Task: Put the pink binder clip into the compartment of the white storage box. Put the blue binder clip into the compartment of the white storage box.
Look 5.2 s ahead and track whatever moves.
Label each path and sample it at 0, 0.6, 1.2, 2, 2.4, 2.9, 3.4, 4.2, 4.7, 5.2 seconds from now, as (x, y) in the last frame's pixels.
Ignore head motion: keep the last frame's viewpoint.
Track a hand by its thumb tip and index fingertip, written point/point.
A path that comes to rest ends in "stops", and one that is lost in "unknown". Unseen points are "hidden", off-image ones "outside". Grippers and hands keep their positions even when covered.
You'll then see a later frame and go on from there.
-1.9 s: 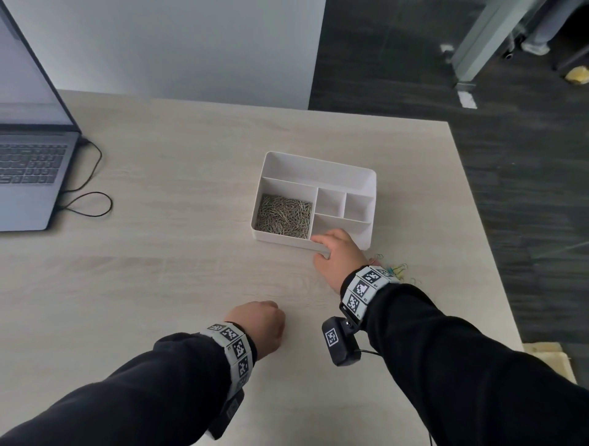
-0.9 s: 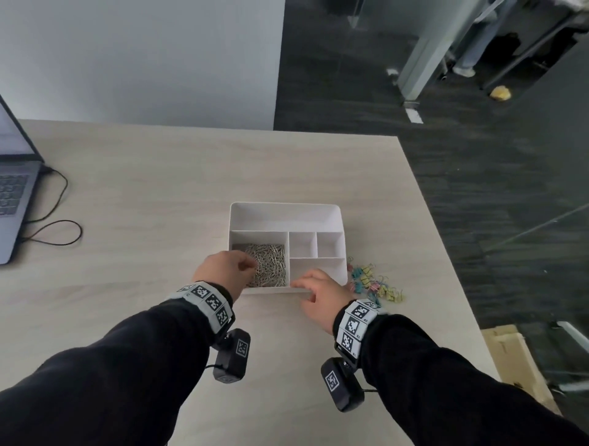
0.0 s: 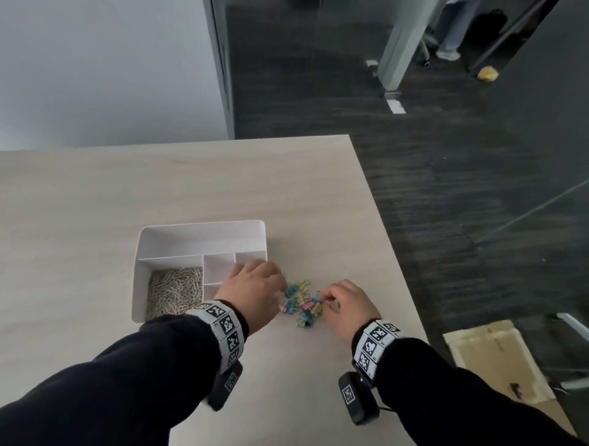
pair of pink binder clips: (284, 308) hidden hidden hidden (256, 290) (238, 304) (238, 299) stops
pink binder clip: (309, 304) hidden hidden (312, 308) (284, 296) (254, 297) stops
teal binder clip: (292, 291) (292, 291) (292, 291) (292, 291) (292, 291) (292, 291) (292, 291) (296, 329) (285, 308) (273, 284)
teal binder clip: (306, 318) (306, 318) (306, 318) (306, 318) (306, 318) (306, 318) (306, 318) (309, 329) (305, 331) (282, 278)
left hand: (281, 294)/(289, 285) (281, 299)/(286, 300) (274, 301)/(279, 304) (271, 305)/(276, 310) (251, 292)/(252, 290) (237, 298)/(240, 296) (285, 310)/(298, 304) (302, 330)/(298, 318) (292, 326)/(294, 325) (264, 278)/(264, 281)
right hand: (325, 306)/(320, 301) (319, 298)/(309, 296) (320, 315)/(309, 312) (318, 307)/(310, 306) (288, 292)/(286, 293) (271, 287)/(269, 288) (333, 304)/(330, 295) (313, 336)/(310, 323) (311, 329)/(307, 325) (286, 281)/(282, 280)

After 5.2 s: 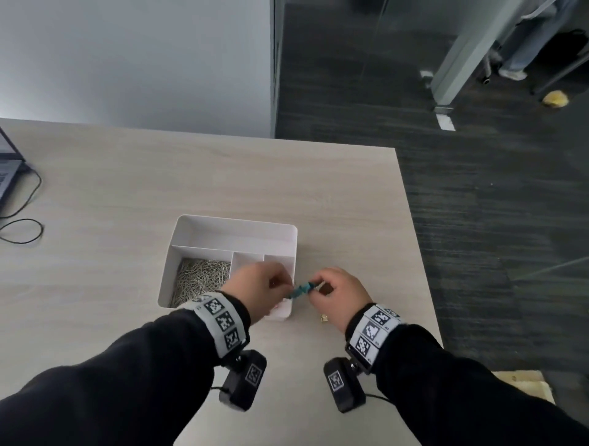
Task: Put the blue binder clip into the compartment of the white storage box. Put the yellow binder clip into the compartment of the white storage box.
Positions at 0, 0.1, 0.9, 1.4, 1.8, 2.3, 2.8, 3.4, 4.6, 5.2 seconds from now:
teal binder clip: (296, 292) (284, 277) (276, 275) (271, 274) stops
teal binder clip: (306, 288) (298, 273) (286, 274) (279, 274) stops
yellow binder clip: (327, 300) (327, 300) (327, 300) (328, 305) (329, 309) (330, 314) (279, 248) (241, 247) stops
bunch of yellow binder clips: (353, 325) (353, 325) (353, 325) (353, 325) (351, 338) (337, 335) (324, 300) (274, 246) stops
yellow binder clip: (324, 318) (324, 318) (324, 318) (324, 318) (324, 318) (324, 318) (324, 318) (324, 318) (300, 275) (256, 246)
blue binder clip: (350, 310) (350, 310) (350, 310) (350, 310) (350, 310) (350, 310) hidden hidden (345, 306) (265, 268)
left hand: (290, 287)/(290, 290) (279, 274)/(278, 276) (291, 284)/(297, 285) (340, 315)/(346, 280) (333, 322)/(335, 320) (335, 309)/(330, 309) (275, 239)/(278, 239) (270, 296)/(275, 296) (296, 271)/(299, 267) (215, 254)/(221, 251)
right hand: (311, 293)/(308, 291) (301, 279)/(299, 277) (355, 281)/(347, 277) (363, 338)/(358, 309) (358, 344)/(346, 323) (343, 336)/(336, 329) (328, 307)/(328, 302) (308, 247)/(303, 246) (349, 313)/(339, 302) (273, 266)/(262, 260)

